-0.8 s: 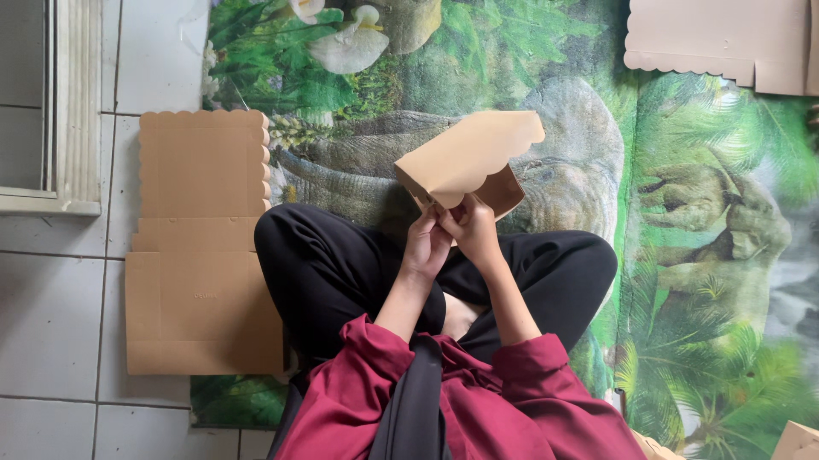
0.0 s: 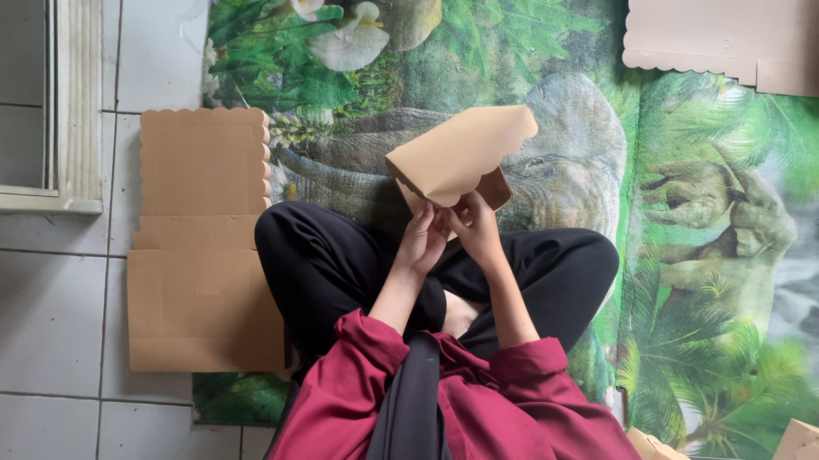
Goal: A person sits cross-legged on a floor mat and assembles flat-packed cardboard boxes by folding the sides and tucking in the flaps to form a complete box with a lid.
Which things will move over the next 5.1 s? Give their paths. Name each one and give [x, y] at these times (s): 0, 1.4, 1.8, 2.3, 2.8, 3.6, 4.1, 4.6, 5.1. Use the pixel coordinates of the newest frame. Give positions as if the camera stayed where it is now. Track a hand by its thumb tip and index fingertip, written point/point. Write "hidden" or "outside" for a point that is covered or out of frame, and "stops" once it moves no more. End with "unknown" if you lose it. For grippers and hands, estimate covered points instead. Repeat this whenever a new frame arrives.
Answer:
brown cardboard box with scalloped lid: [459, 158] [438, 175] [433, 179] [446, 148] [444, 147] [450, 151] stops
left hand: [433, 198]/[437, 204] [379, 208]/[371, 194] [378, 212]/[381, 207] [377, 167]/[390, 179] [386, 173]/[391, 182] [407, 198]/[413, 196] [423, 200]/[426, 195] [417, 203]/[418, 201] [421, 202]/[416, 200]
right hand: [445, 210]/[453, 206] [490, 222]/[483, 193] [471, 238]/[477, 204] [474, 189]/[493, 175] [473, 187]/[492, 172] [509, 173]/[505, 171] [463, 195]/[471, 167] [512, 167]/[515, 163] [518, 163]/[514, 156]

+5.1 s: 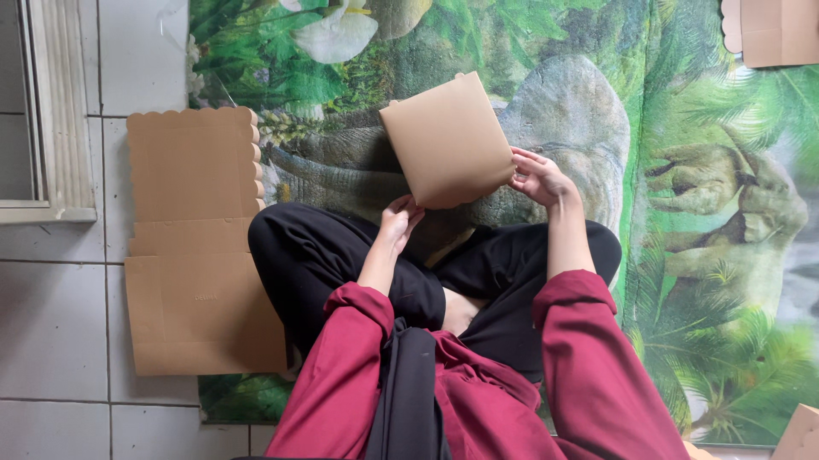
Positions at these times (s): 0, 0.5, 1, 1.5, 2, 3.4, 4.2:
left hand: [416, 197]/[411, 195] [414, 203]/[410, 197] [420, 197]/[412, 191] [423, 190]/[413, 188] [417, 188]/[408, 187] [444, 167]/[461, 146] [418, 187]/[400, 173]
right hand: [513, 156]/[509, 148] [511, 143]/[509, 141] [519, 162]/[514, 151] [524, 171]/[519, 159] [521, 164]/[518, 135] [476, 190]/[483, 135] [487, 170]/[507, 142]

